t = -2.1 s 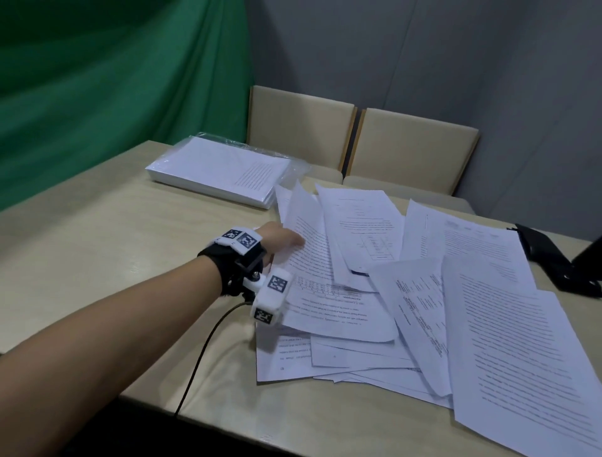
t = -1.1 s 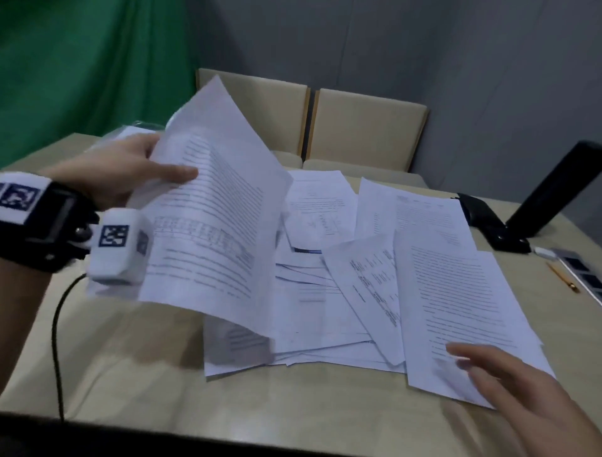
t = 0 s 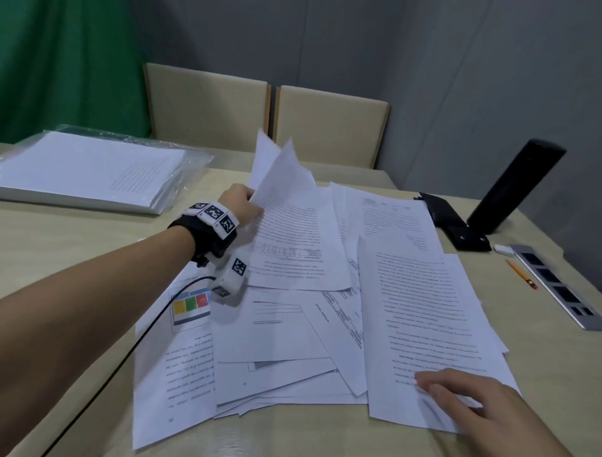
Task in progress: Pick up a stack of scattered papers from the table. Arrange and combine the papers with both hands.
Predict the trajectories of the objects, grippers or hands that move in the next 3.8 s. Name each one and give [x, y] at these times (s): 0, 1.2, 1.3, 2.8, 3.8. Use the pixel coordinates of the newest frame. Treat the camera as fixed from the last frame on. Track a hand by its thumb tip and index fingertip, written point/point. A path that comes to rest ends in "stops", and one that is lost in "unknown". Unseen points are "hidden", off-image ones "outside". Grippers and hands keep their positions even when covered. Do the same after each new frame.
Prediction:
stack of printed papers: [292, 231] [221, 192] [227, 195] [265, 220] [308, 248]
left hand: [258, 211]/[258, 214] [177, 143]/[201, 152] [177, 137]/[209, 149] [209, 180]/[226, 181] [253, 208]/[251, 191]
right hand: [424, 388]/[414, 387] [344, 245]/[335, 261] [333, 240]/[317, 258] [330, 241]/[313, 240] [380, 202]/[339, 208]

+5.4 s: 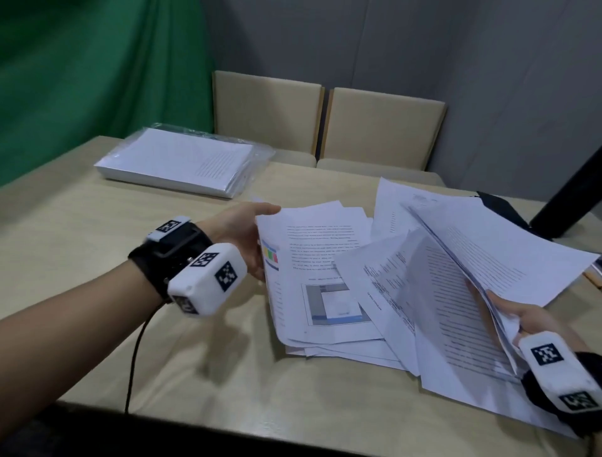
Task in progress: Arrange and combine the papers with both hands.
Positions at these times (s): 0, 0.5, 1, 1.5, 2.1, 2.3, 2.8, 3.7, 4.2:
stack of printed papers: [489, 259] [488, 265] [484, 266] [475, 266] [473, 269] [474, 268] [419, 281] [365, 266] [360, 257]
bunch of papers with a screenshot page: [315, 278] [331, 269] [308, 239] [269, 238] [277, 222] [272, 196] [287, 138] [349, 246] [353, 242]
left hand: [288, 218]/[290, 248] [329, 242]/[303, 250] [280, 224]/[268, 217] [246, 224]/[221, 229] [242, 210]/[243, 195] [235, 198]/[235, 183] [230, 142]/[233, 156] [311, 221]/[312, 234] [327, 222]/[328, 233]
right hand: [527, 294]/[473, 288] [481, 293]/[458, 306] [480, 294]/[460, 312] [479, 296]/[461, 311] [477, 291]/[460, 304] [482, 293]/[461, 304] [452, 285]/[439, 274] [421, 250]/[401, 247] [406, 261]/[392, 261]

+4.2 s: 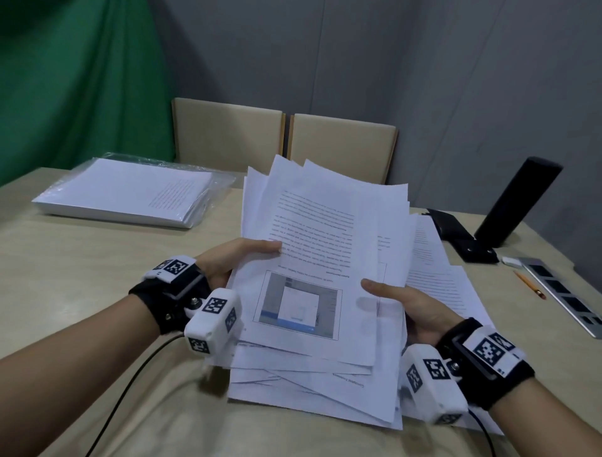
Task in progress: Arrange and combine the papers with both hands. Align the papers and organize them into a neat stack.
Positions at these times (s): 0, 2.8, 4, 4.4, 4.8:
stack of printed papers: [320, 283] [240, 216] stops
bunch of text pages: [442, 283] [383, 320] [389, 306] [386, 306] [402, 308]
left hand: [285, 250]/[288, 260] [231, 237]/[247, 244] stops
right hand: [362, 284]/[350, 284] [346, 254]/[362, 254] [381, 242]/[381, 243] [337, 260]/[354, 263] [362, 239]/[374, 237]

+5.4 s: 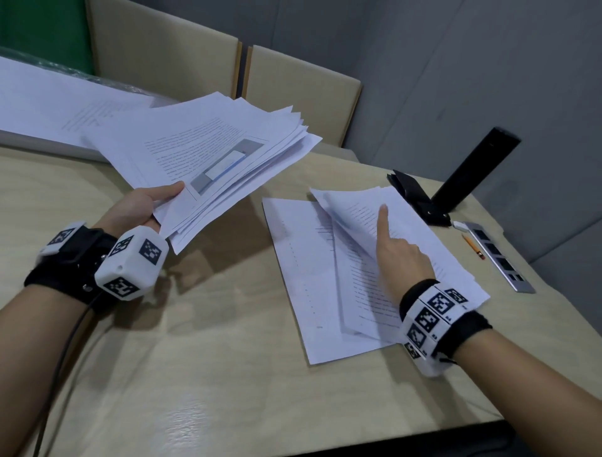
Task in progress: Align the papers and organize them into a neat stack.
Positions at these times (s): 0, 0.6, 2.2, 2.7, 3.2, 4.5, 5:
stack of printed papers: [202, 158] [203, 160] hidden [207, 162] [204, 155] [300, 205] [294, 215]
bunch of text pages: [390, 264] [386, 265] [328, 261] [316, 263] [293, 263] [308, 195] [303, 225]
right hand: [395, 260]/[385, 206] [383, 252]/[389, 249] [397, 221]/[384, 239] [411, 215]/[378, 262] [344, 278]/[329, 272] [365, 210]/[349, 204] [348, 212]/[328, 206]

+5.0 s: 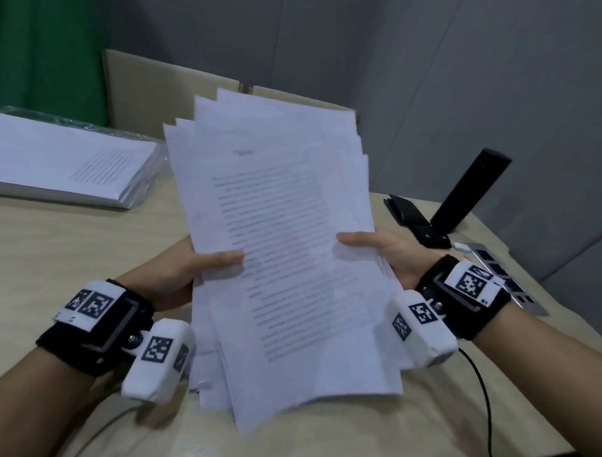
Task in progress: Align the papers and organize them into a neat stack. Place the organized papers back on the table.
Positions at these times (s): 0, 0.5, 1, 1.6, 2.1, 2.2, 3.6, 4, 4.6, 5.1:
stack of printed papers: [282, 250] [217, 191] [199, 179] [180, 166] [223, 222] [244, 234] [330, 157] [328, 156] [340, 153] [336, 162]
table of contents sheet: [258, 343] [258, 343] [258, 343] [283, 240] [385, 104] [313, 191] [339, 164] [341, 158] [360, 149] [356, 154]
left hand: [246, 262]/[258, 233] [187, 212]/[202, 205] unknown
right hand: [336, 244]/[318, 238] [364, 196]/[330, 227] [306, 261]/[312, 276] [340, 215]/[341, 213] [426, 156]/[425, 155] [370, 193]/[363, 195] [354, 183]/[362, 173] [362, 169]/[376, 161] [402, 139]/[405, 132] [383, 156]/[396, 141]

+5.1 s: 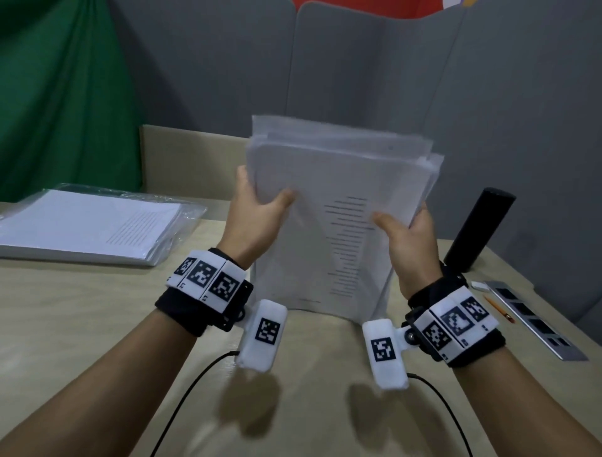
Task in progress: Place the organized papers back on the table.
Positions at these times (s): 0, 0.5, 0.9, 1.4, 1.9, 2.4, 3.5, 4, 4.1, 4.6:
stack of printed papers: [334, 219] [324, 225] [320, 235] [319, 226] [320, 228] [341, 197] [323, 248] [322, 252] stops
table of contents sheet: [331, 231] [324, 230] [320, 235] [319, 226] [320, 228] [341, 197] [323, 248] [322, 252] stops
left hand: [290, 186]/[270, 165] [293, 191]/[279, 170] [291, 193]/[283, 174] [291, 191]/[287, 172] [292, 191]/[284, 171] [255, 214]/[252, 203] [265, 218]/[259, 210] [264, 222]/[258, 212] [264, 228]/[261, 219] [260, 242]/[258, 233]
right hand: [377, 210]/[388, 196] [362, 179]/[381, 130] [285, 188]/[284, 120] [348, 156]/[374, 92] [309, 165]/[315, 126] [400, 144]/[393, 138] [379, 240]/[380, 235] [381, 241]/[384, 232] [378, 249]/[381, 240] [376, 261]/[380, 251]

